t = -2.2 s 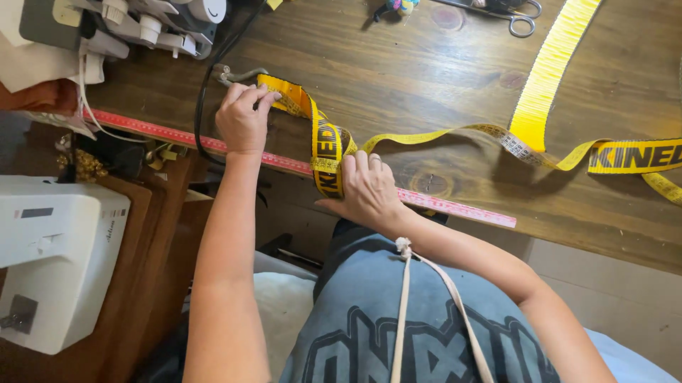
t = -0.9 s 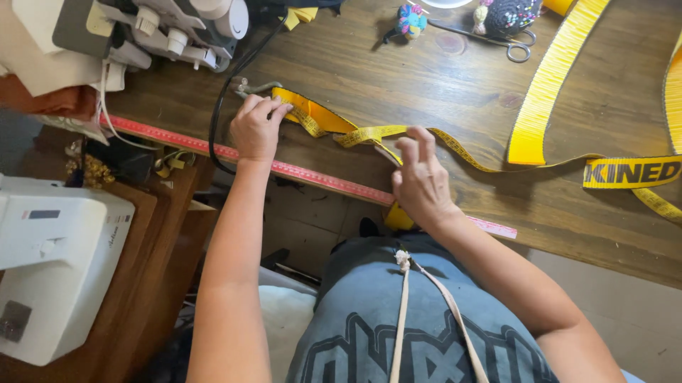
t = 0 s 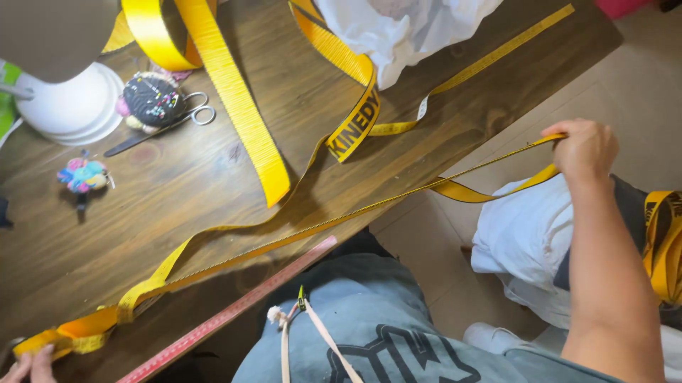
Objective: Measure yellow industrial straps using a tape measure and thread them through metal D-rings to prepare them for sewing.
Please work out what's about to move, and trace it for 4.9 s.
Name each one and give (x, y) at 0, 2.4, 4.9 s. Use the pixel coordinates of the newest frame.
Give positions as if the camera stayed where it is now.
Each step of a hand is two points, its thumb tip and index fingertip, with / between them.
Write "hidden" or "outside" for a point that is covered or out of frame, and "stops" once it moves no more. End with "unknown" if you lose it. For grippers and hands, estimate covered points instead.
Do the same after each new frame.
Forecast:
yellow strap with metal hook: (325, 226) (348, 200) (348, 174)
yellow and white tape measure: (277, 213) (305, 191) (355, 157)
left hand: (45, 338)/(22, 352) (37, 353)/(27, 365) (56, 349)/(39, 358)
right hand: (569, 141)/(544, 133) (393, 142)/(397, 133) unknown

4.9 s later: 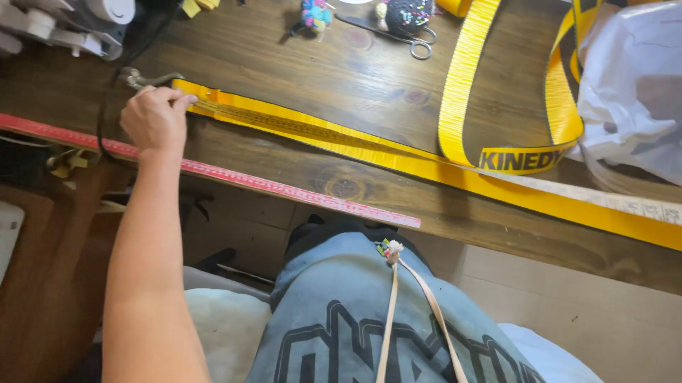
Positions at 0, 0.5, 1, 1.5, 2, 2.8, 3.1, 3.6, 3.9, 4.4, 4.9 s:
yellow strap with metal hook: (480, 185) (519, 195) (474, 174) (405, 154) (421, 168) (421, 164) (415, 164) (444, 171) (490, 183) (478, 182) (478, 190)
yellow and white tape measure: (501, 178) (506, 172) (462, 178) (404, 163) (421, 176) (426, 178) (422, 178) (453, 188) (491, 194) (482, 179) (502, 186)
plain-faced yellow strap: (460, 74) (460, 74) (460, 74) (465, 61) (500, 21) (495, 75) stops
yellow strap with KINEDYNE lettering: (522, 160) (522, 160) (522, 160) (536, 157) (591, 141) (563, 152) stops
left hand: (190, 100)/(179, 94) (190, 94)/(171, 89) (188, 93)/(173, 86) (193, 96)/(182, 96) (195, 99)/(181, 101) (213, 102)/(180, 97) (207, 101)/(174, 92) (222, 101)/(179, 97) (235, 100)/(187, 102) (229, 101)/(178, 98) (222, 101)/(174, 106)

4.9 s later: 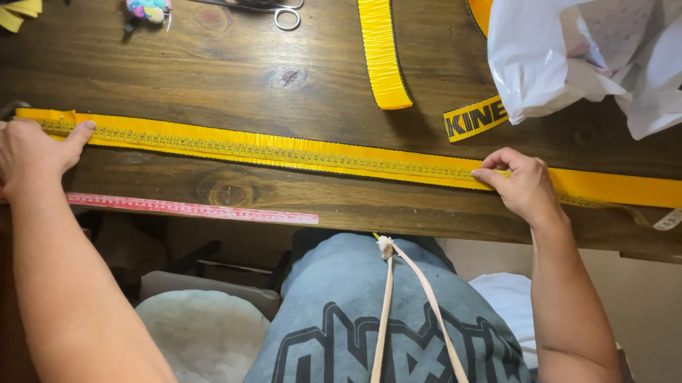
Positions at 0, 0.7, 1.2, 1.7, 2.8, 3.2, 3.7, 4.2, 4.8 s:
yellow strap with metal hook: (416, 164) (411, 161) (435, 164) (533, 176) (601, 185) (572, 188) (391, 171) (433, 164) (474, 171)
yellow and white tape measure: (410, 169) (409, 166) (429, 171) (541, 180) (611, 188) (588, 192) (411, 178) (448, 177) (486, 177)
left hand: (92, 123)/(42, 138) (110, 100)/(79, 99) (513, 239)/(500, 173) (510, 239)/(507, 175) (490, 179)/(465, 161) (464, 183)/(437, 187) (263, 165)/(242, 159) (617, 238)/(636, 195) (599, 255)/(617, 185)
right hand: (476, 174)/(484, 173) (482, 171)/(500, 171) (498, 171)/(510, 167) outside outside outside (587, 183)/(611, 168) (586, 184)/(616, 167) outside

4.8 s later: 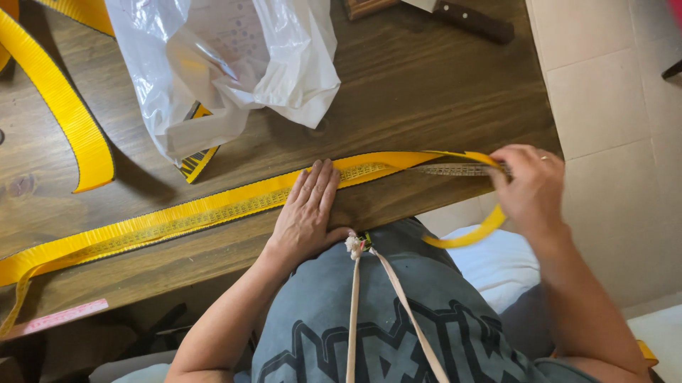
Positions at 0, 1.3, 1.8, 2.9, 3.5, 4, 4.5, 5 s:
yellow strap with metal hook: (160, 223) (222, 202) (243, 198) (158, 213) (279, 188) (318, 178) (292, 194) (292, 197)
yellow and white tape measure: (186, 220) (239, 208) (256, 203) (83, 252) (265, 195) (336, 185) (263, 208) (263, 208)
silver metal ring: hidden hidden hidden hidden hidden hidden (554, 104) (618, 99)
left hand: (357, 239)/(337, 171) (357, 239)/(338, 169) (362, 235)/(342, 170) (211, 133)/(210, 113) outside unknown
right hand: (488, 175)/(493, 160) (533, 105)/(525, 112) (516, 132)/(519, 122) (515, 111)/(520, 118) (505, 114)/(510, 121) (508, 120)/(512, 122) (521, 137)/(533, 129) (608, 112)/(622, 111)

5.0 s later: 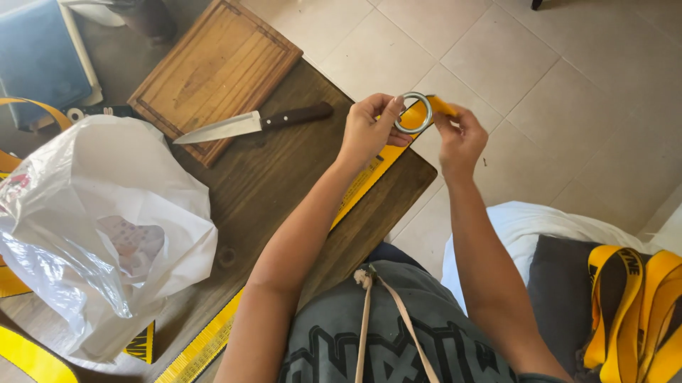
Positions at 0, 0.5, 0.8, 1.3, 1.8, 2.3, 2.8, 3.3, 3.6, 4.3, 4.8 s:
yellow strap with metal hook: (213, 333) (213, 333) (211, 335) (206, 343) (206, 339) (199, 343) (195, 346) (187, 352) (185, 354) (178, 360) (175, 362)
silver metal ring: (412, 113) (416, 116) (414, 119) (406, 124) (401, 130) (397, 132) (387, 141) (374, 151) (366, 158) (361, 161) (377, 162)
left hand: (397, 96)/(403, 109) (403, 102)/(402, 108) (404, 118)/(415, 105) (402, 121)/(407, 122) (391, 128)/(398, 131) (368, 154)/(383, 150) (349, 185)/(356, 188) (333, 179)/(332, 182) (326, 176)/(327, 178) (301, 192)/(304, 204) (316, 165)/(291, 152)
right hand: (435, 110)/(442, 104) (428, 118)/(426, 110) (427, 118)/(423, 109) (418, 126)/(418, 116) (414, 121)/(411, 125) (403, 128)/(410, 135) (394, 138)/(397, 141) (381, 147)/(377, 140) (370, 150)/(365, 146) (373, 154)/(364, 150) (387, 150)/(371, 145)

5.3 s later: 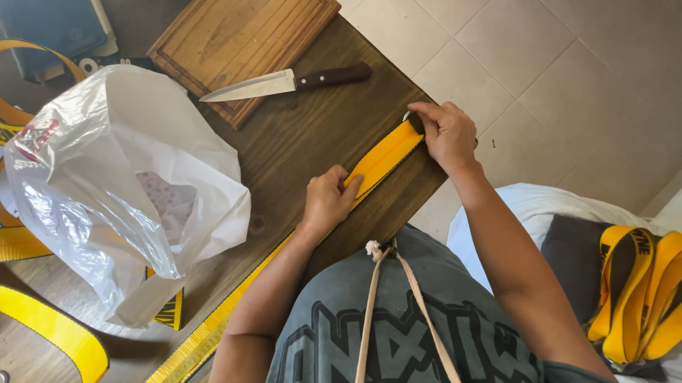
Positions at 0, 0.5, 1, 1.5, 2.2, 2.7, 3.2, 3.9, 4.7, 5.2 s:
yellow strap with metal hook: (218, 319) (208, 330) (202, 340) (212, 334) (209, 323) (202, 334) (196, 341) (192, 353) (200, 349) (204, 347)
yellow and white tape measure: (208, 340) (208, 340) (210, 344) (211, 308) outside stops
left hand: (358, 178)/(348, 185) (363, 178)/(349, 181) (342, 211)/(318, 206) (251, 155)/(247, 167) (387, 177)/(383, 172) unknown
right hand: (424, 111)/(412, 108) (381, 169)/(374, 162) (381, 178)/(375, 167) (386, 182)/(379, 171) (383, 157)/(380, 149) outside outside outside outside outside

